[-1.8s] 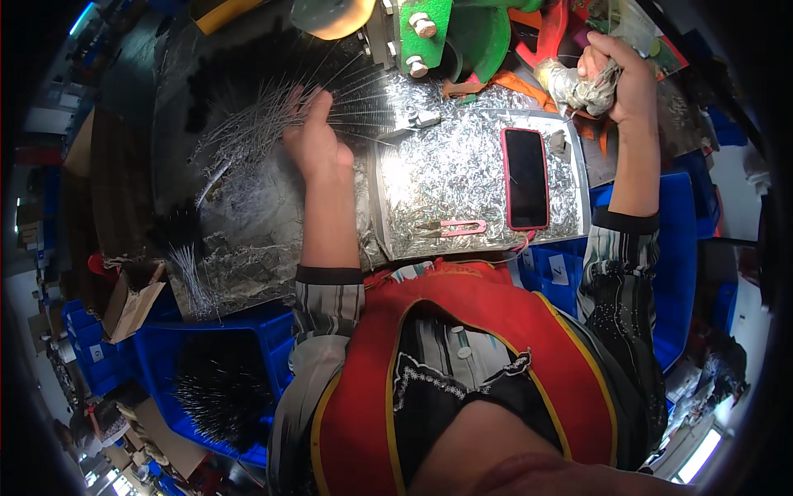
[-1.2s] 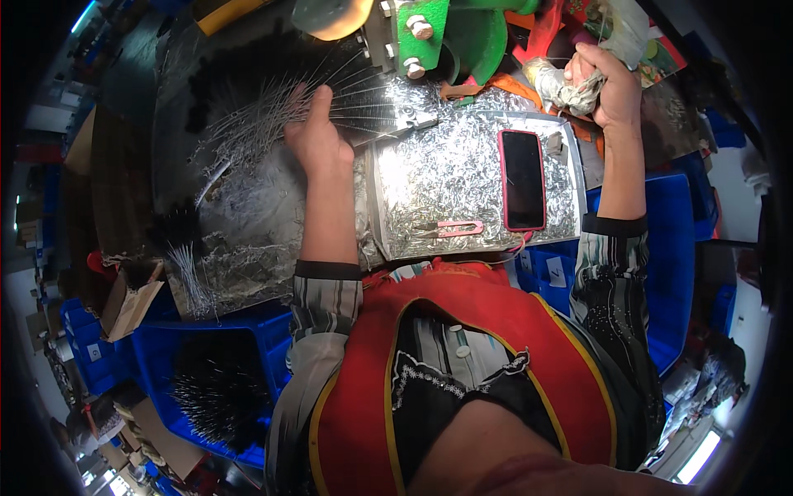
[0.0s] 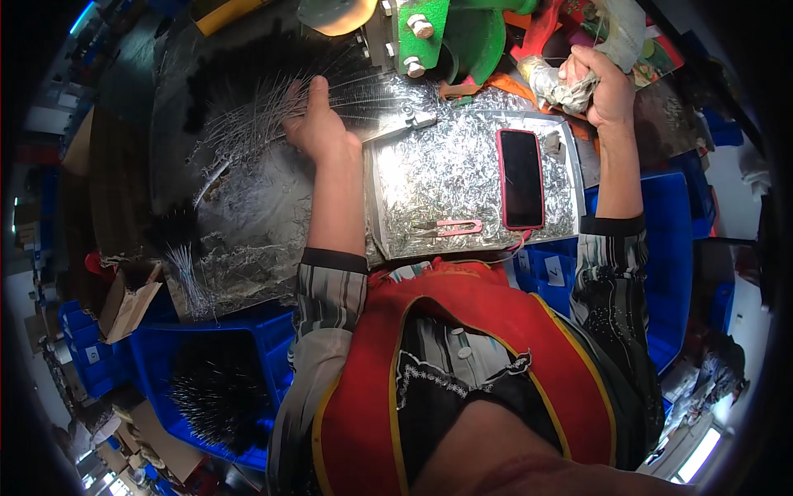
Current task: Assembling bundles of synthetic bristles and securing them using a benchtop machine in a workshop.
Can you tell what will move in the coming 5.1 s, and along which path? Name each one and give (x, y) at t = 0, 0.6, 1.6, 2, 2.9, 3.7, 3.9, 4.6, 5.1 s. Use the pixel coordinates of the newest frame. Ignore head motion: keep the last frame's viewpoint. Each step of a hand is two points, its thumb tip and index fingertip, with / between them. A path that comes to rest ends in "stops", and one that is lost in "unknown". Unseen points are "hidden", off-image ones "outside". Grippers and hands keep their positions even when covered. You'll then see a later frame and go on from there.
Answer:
left hand: (321, 80)/(301, 82) (336, 89)/(310, 79) (332, 88)/(306, 80) (330, 86)/(310, 80) (339, 88)/(330, 81) (329, 94)/(312, 84) (330, 91)/(312, 81) (310, 95)/(303, 94) (314, 96)/(298, 91)
right hand: (579, 44)/(590, 75) (575, 48)/(585, 77) (567, 59)/(568, 76) (581, 40)/(595, 74) (576, 43)/(588, 75) (577, 45)/(588, 76) (584, 39)/(598, 72) (578, 43)/(591, 75) (578, 46)/(587, 75)

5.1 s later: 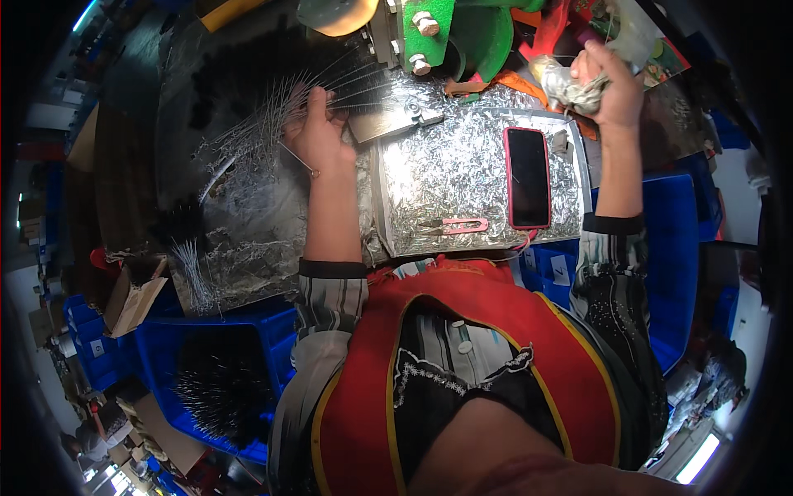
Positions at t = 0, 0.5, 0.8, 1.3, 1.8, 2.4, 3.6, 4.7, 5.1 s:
bundle of black wire-stem brushes: (283, 95) (284, 92) (281, 95) (283, 94) (287, 86) (284, 92) (290, 80) (285, 87) (291, 82)
left hand: (320, 93)/(304, 88) (333, 86)/(318, 78) (325, 90)/(314, 87) (329, 89)/(314, 85) (340, 89)/(319, 78) (338, 86)/(316, 80) (337, 82)/(318, 78) (321, 86)/(306, 88) (329, 81)/(313, 81)
right hand: (585, 46)/(594, 75) (586, 42)/(597, 74) (585, 42)/(597, 74) (579, 51)/(584, 79) (585, 43)/(597, 75) (583, 52)/(584, 64) (572, 55)/(571, 68) (589, 42)/(601, 75) (578, 58)/(578, 76)

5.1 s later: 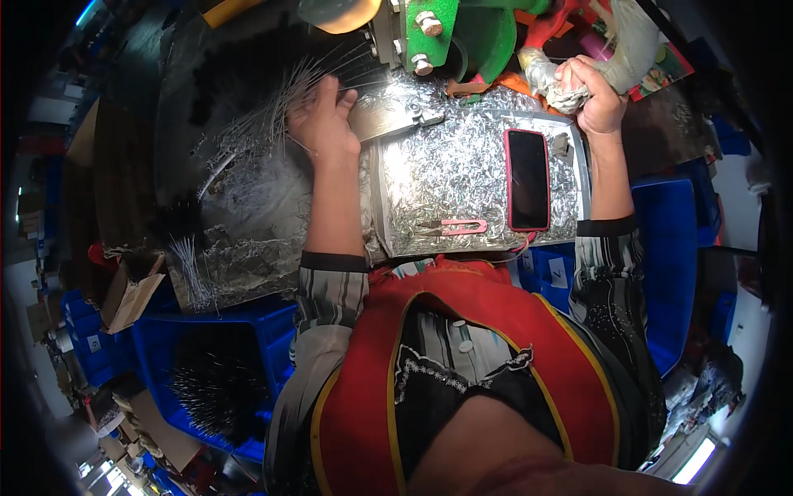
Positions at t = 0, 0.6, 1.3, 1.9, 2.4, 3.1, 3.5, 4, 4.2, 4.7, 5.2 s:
bundle of black wire-stem brushes: (290, 81) (295, 78) (297, 82) (297, 136) (252, 139) (179, 236) (171, 241) stops
red cloth-wrapped machine handwheel: (589, 35) (591, 34) (587, 35) (576, 37) (570, 41) (570, 1) stops
bundle of black wire-stem brushes: (226, 69) (226, 69) (226, 69) (226, 69) (226, 69) (226, 69) (226, 69) (220, 69) (223, 78) (202, 130) (203, 112)
left hand: (328, 80)/(312, 80) (331, 81)/(321, 80) (329, 93)/(315, 90) (330, 167)/(266, 145) (270, 197)/(231, 168) (203, 255)/(155, 256) (226, 116)/(199, 125) (254, 95)/(262, 94) (253, 109)/(258, 107) (243, 139)/(247, 135) (257, 120)/(256, 117)
right hand: (580, 60)/(580, 77) (589, 46)/(599, 78) (568, 62)/(567, 70) (568, 67)/(567, 63) (558, 74)/(559, 62) (384, 140)/(382, 128) (285, 116)/(297, 109) (249, 96)/(257, 99) (258, 100)/(267, 100) (272, 101)/(280, 100) (267, 122)/(274, 112)

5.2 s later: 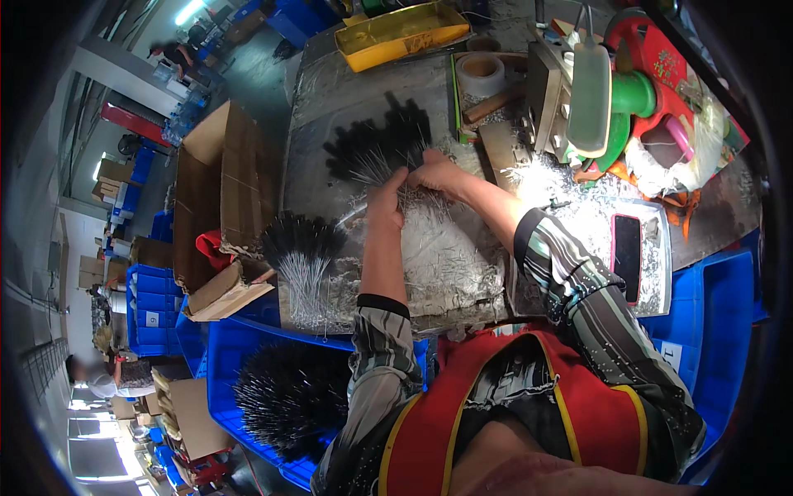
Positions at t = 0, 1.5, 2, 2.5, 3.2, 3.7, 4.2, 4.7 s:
bundle of black wire-stem brushes: (379, 155) (350, 164) (358, 165) (304, 156) (389, 184) (367, 226) (377, 224) (349, 225)
left hand: (398, 172)/(396, 168) (378, 166)/(390, 157) (385, 181)/(390, 175) (365, 182)/(358, 171) (417, 234)/(407, 207) (416, 243)/(409, 222) (410, 242)/(407, 231) (398, 251)/(389, 233)
right hand: (409, 176)/(413, 168) (383, 178)/(386, 173) (397, 177)/(399, 173) (409, 141)/(412, 145) (417, 215)/(414, 201) (437, 227)/(437, 214) (446, 219)/(447, 220) (461, 181)/(463, 182)

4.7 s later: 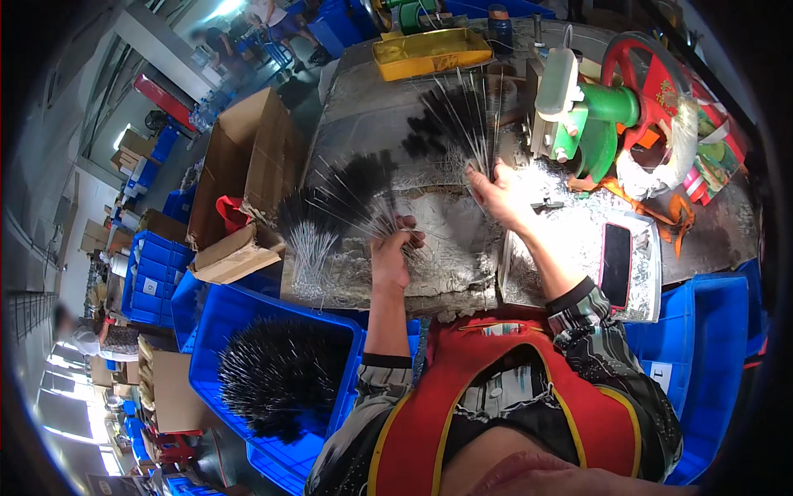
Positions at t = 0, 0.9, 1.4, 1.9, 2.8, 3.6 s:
bundle of black wire-stem brushes: (367, 201) (404, 174) (310, 195) (321, 209) (407, 235) (414, 215)
left hand: (407, 234)/(401, 217) (423, 210)/(427, 206) (364, 200)/(364, 201) (369, 222)/(374, 229) (441, 230)/(433, 208) (441, 231)/(425, 218)
right hand: (471, 173)/(473, 176) (434, 228)/(433, 221) (459, 205)/(463, 204) (433, 232)/(439, 228) (415, 191)/(407, 150) (400, 217)/(388, 197)

